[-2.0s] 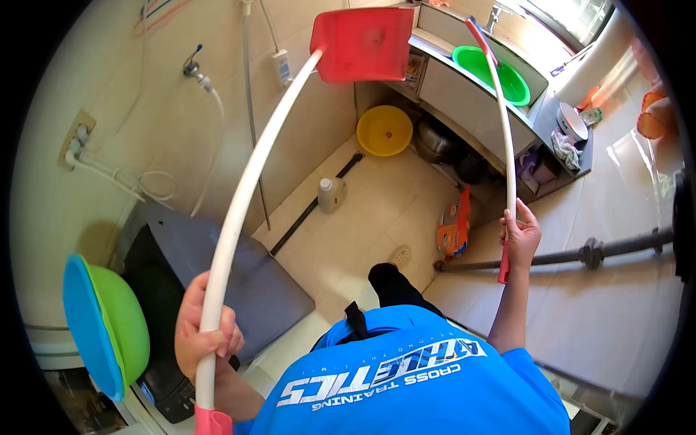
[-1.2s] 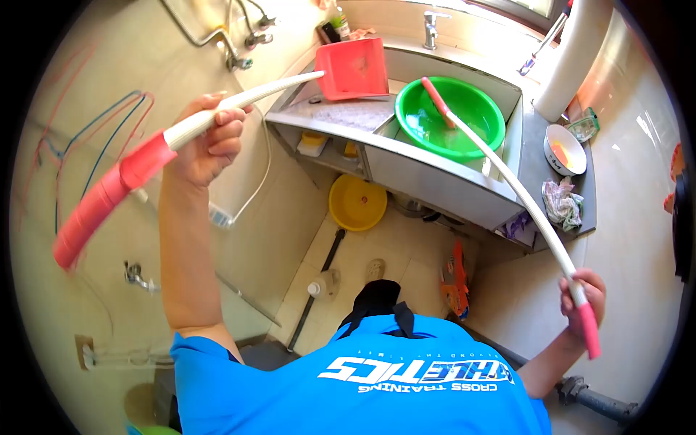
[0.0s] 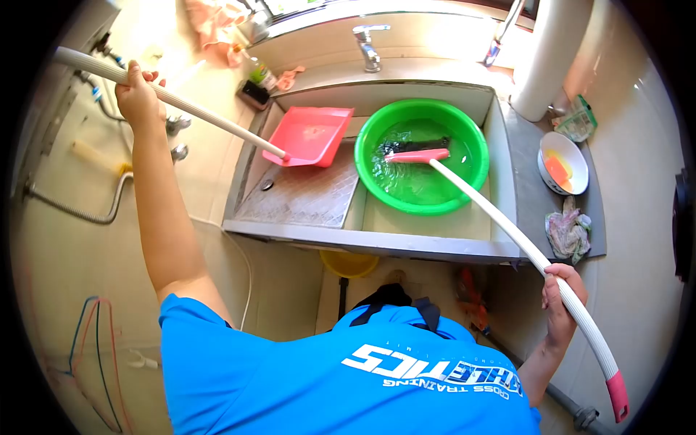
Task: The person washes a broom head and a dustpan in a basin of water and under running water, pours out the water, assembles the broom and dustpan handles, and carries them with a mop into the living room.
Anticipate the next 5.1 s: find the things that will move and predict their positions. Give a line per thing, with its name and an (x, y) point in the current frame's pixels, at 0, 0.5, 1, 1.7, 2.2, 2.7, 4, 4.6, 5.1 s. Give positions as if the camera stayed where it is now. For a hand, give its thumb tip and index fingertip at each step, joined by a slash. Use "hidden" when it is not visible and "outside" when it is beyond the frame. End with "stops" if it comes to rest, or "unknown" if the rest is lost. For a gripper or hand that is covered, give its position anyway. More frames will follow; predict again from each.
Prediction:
red dustpan with long white handle: (289, 153) (297, 142) (297, 142) (299, 139) stops
pink broom with black bristles and white handle: (438, 166) (437, 162) (436, 170) (442, 178) (446, 188) (452, 197) (451, 205) (452, 212) (452, 214)
left hand: (135, 64)/(137, 71) (219, 38)/(208, 40) (248, 35)/(230, 35) (266, 32)/(243, 38) (413, 146)/(396, 140) (424, 156)/(422, 165) (419, 150)/(409, 157) (414, 127)/(406, 139) (414, 122)/(407, 132)
right hand: (551, 276)/(550, 271) (543, 316)/(540, 311) (523, 338)/(518, 326) (521, 355)/(514, 344) (523, 372)/(515, 360) (523, 383)/(518, 375) (516, 399)/(509, 390) (521, 402)/(516, 393) (518, 403)/(511, 395)

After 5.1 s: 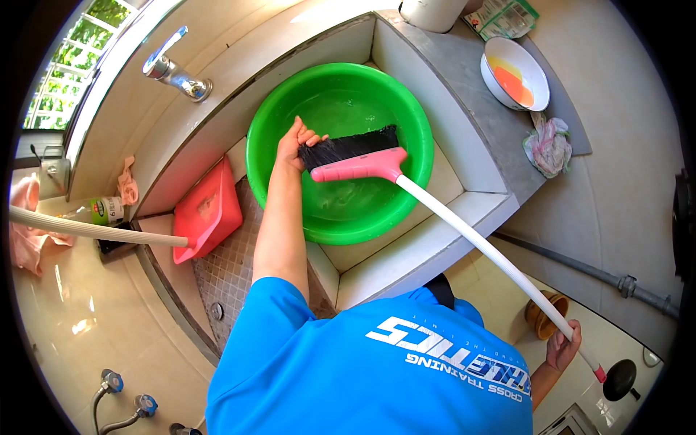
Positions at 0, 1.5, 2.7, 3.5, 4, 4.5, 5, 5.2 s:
pink broom with black bristles and white handle: (407, 184) (419, 202) (418, 200) (426, 206) (423, 203) (427, 204) (415, 196) (404, 196)
left hand: (295, 114)/(297, 134) (311, 157)/(310, 170) (291, 136)/(289, 154) (380, 134)/(384, 150) (304, 105)/(299, 121) (410, 113)/(410, 125) (379, 102)/(381, 119) (380, 108)/(370, 123)

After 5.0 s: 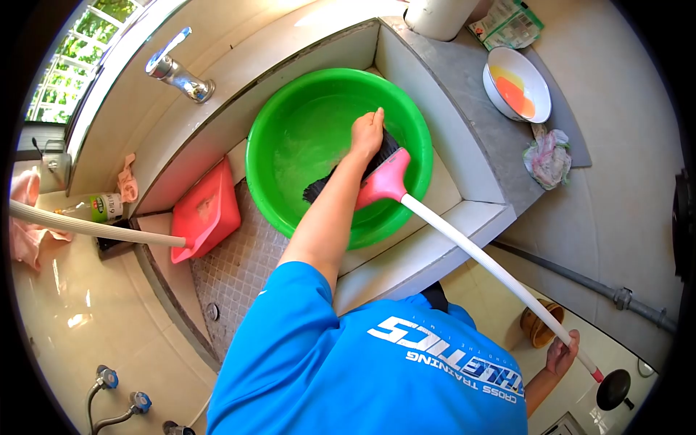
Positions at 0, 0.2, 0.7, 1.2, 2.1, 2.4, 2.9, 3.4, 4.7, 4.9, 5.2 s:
pink broom with black bristles and white handle: (412, 203) (401, 203) (430, 214) (431, 207) (434, 210) (433, 216) (439, 218) (440, 217) (421, 193) (410, 186) (428, 192)
left hand: (378, 108)/(380, 125) (379, 115)/(369, 129) (334, 111)/(320, 123) (395, 129)/(399, 127) (396, 135)/(389, 142) (332, 140)/(320, 145) (375, 164)/(368, 168) (331, 144)/(332, 158) (334, 165)/(330, 173) (321, 158)/(313, 167) (299, 136)/(294, 149)

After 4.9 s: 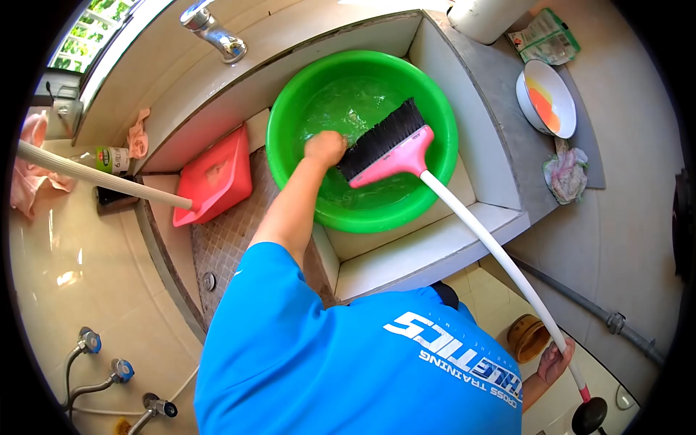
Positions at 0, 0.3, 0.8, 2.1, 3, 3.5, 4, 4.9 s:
pink broom with black bristles and white handle: (430, 179) (446, 188) (446, 189) (452, 188) (418, 192) (402, 167) (429, 199) (452, 190)
left hand: (346, 137)/(335, 145) (328, 111)/(319, 124) (349, 158)/(358, 155) (338, 120)/(335, 129) (381, 84)/(387, 94) (324, 100)/(319, 106) (316, 115)/(308, 124) (329, 140)/(321, 138)
right hand: (570, 346)/(566, 343) (572, 355)/(570, 348) (573, 353)/(571, 348) (574, 356)/(570, 352) (576, 347)/(572, 345) (568, 328)/(561, 328) (602, 370)/(588, 367) (581, 352)/(578, 345)

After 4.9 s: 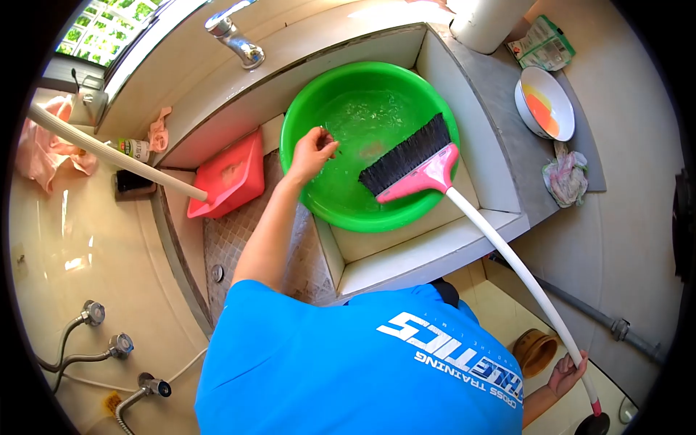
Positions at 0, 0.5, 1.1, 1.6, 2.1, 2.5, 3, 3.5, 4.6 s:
pink broom with black bristles and white handle: (456, 197) (452, 191) (460, 189) (451, 166) (448, 194) (444, 205) (429, 200) (464, 202) (465, 115)
small dark clump of hair and lint: (324, 133) (320, 127) (316, 121) hidden hidden hidden hidden hidden (326, 153)
left hand: (337, 144)/(330, 142) (396, 144)/(391, 141) (318, 125)/(318, 125) (325, 137)/(327, 138) (374, 128)/(370, 141) (385, 115)/(376, 122) (368, 111)/(362, 115) (339, 155)/(331, 153) (320, 162)/(323, 153)
right hand: (584, 359)/(581, 352) (570, 346)/(566, 349) (562, 312)/(563, 306) (552, 265)/(545, 266) (523, 307)/(523, 302) (514, 315)/(514, 313) (507, 314)/(508, 313) (527, 317)/(530, 314) (528, 230)/(535, 220)

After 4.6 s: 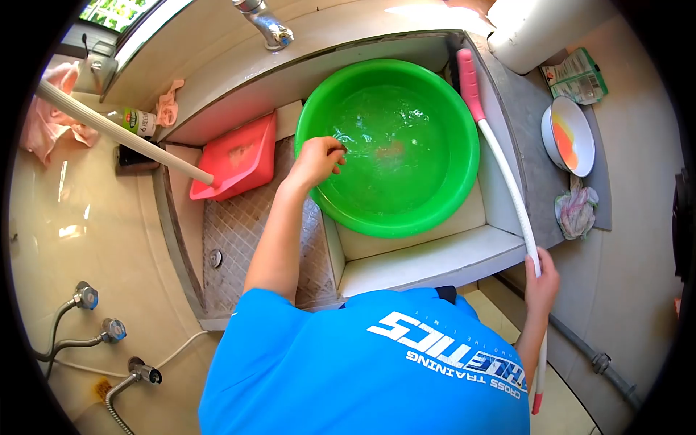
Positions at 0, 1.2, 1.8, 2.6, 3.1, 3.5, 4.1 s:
small dark clump of hair and lint: (343, 149) (430, 185) (455, 175) (409, 162) (426, 166) (468, 178) (535, 354)
left hand: (335, 157)/(340, 148) (414, 208)/(431, 184) (384, 161)/(390, 144) (401, 163)/(400, 157) (418, 165)/(419, 159) (464, 182)/(464, 177) (533, 352)/(537, 350)
right hand: (533, 257)/(541, 248) (419, 193)/(419, 189) (461, 185)/(460, 179) (484, 249)/(484, 233) (490, 294)/(491, 282) (490, 319)/(491, 310) (529, 361)/(534, 348)

